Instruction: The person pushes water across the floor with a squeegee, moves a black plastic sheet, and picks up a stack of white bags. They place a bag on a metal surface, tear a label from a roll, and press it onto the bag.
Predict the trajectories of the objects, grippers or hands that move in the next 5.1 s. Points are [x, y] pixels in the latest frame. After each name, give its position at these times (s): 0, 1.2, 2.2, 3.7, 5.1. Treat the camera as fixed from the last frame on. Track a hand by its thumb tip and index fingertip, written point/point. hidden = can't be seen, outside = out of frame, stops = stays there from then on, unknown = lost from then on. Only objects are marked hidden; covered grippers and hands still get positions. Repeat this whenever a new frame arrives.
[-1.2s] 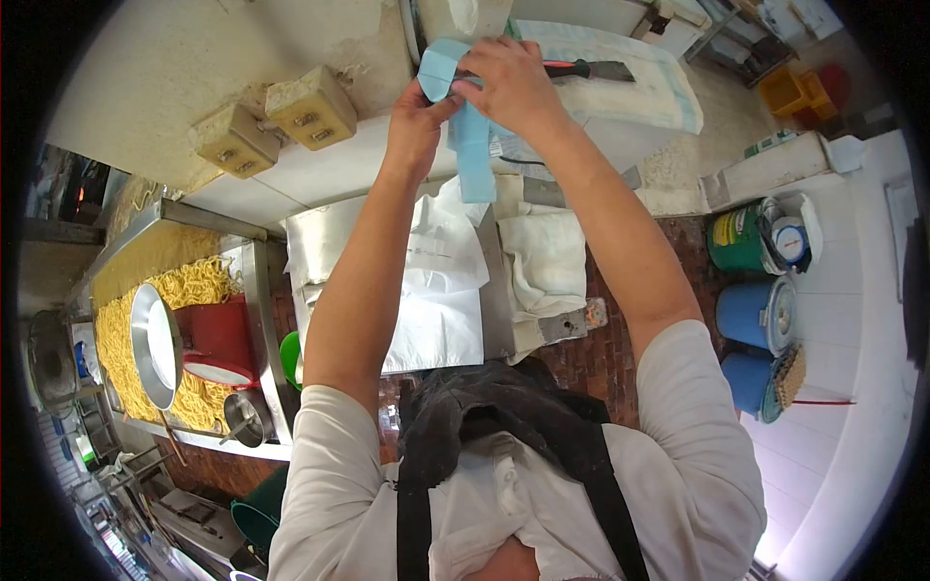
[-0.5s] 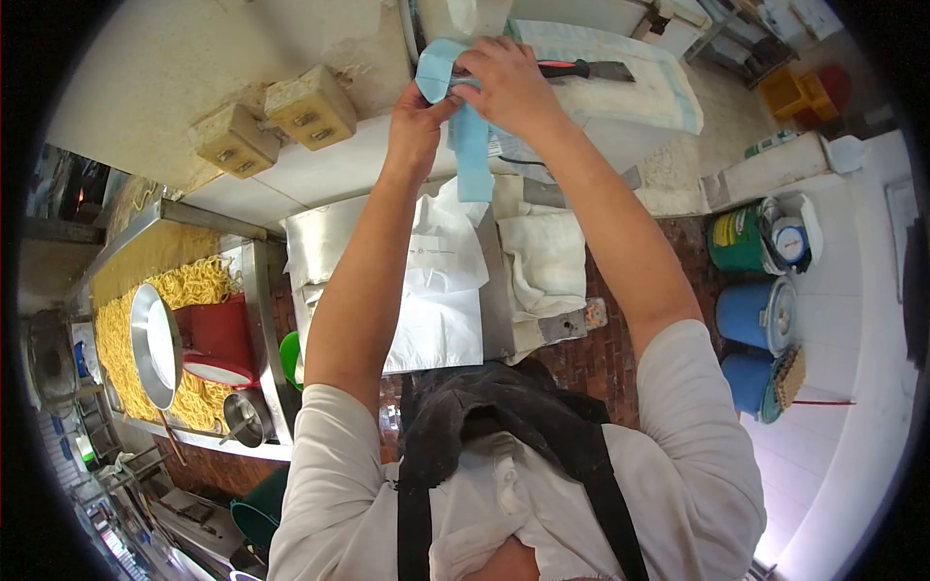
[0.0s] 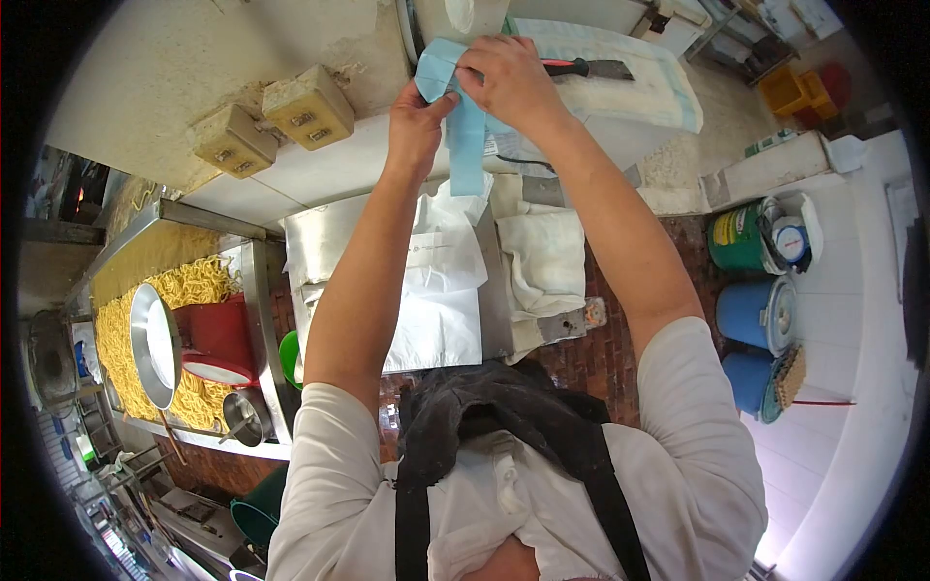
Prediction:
label roll with blue backing strip: [446, 84] [454, 93] [470, 127] stops
small white label: hidden [535, 46] [485, 331] [405, 318] [399, 318]
white plastic bag: [432, 322] [432, 322] [432, 322] [432, 322] [412, 327]
left hand: [455, 96]/[452, 79] [449, 105]/[434, 84] [398, 353]/[395, 332] [399, 303]/[401, 302] [380, 375]/[385, 356]
right hand: [462, 71]/[466, 66] [549, 46]/[546, 41] [489, 325]/[490, 324] [415, 331]/[410, 318] [447, 366]/[437, 347]

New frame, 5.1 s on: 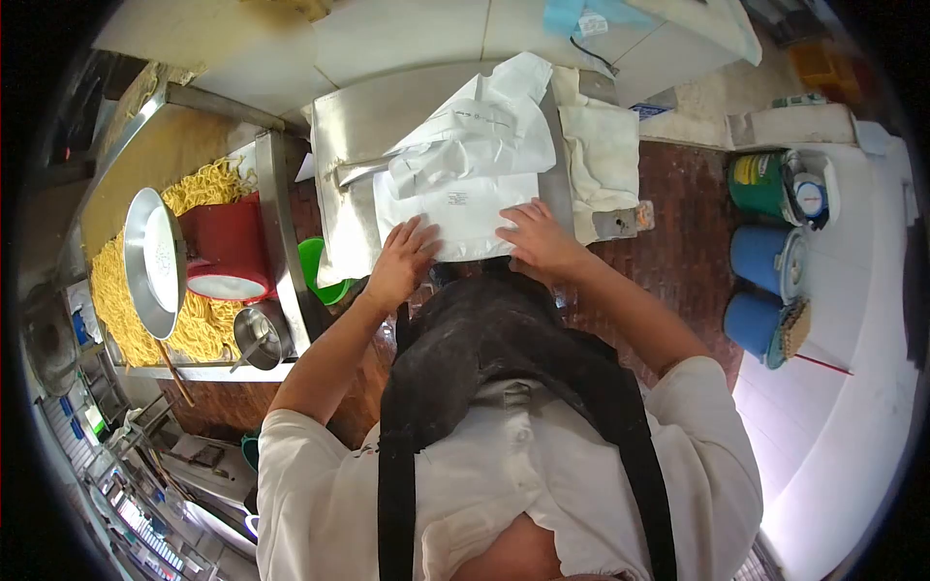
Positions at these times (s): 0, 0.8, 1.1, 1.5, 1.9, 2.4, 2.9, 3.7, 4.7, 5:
label roll with blue backing strip: [573, 13] [573, 13] [573, 13] [573, 13] outside outside outside outside stops
white plastic bag: [459, 215] [455, 135] [464, 132] [547, 103] stops
left hand: [431, 264]/[438, 242] [429, 111]/[425, 100] [435, 156]/[426, 151] [457, 113]/[448, 106] outside outside outside outside outside outside
right hand: [511, 252]/[501, 230] [479, 156]/[478, 130] [485, 146]/[484, 123] outside outside outside outside outside outside outside

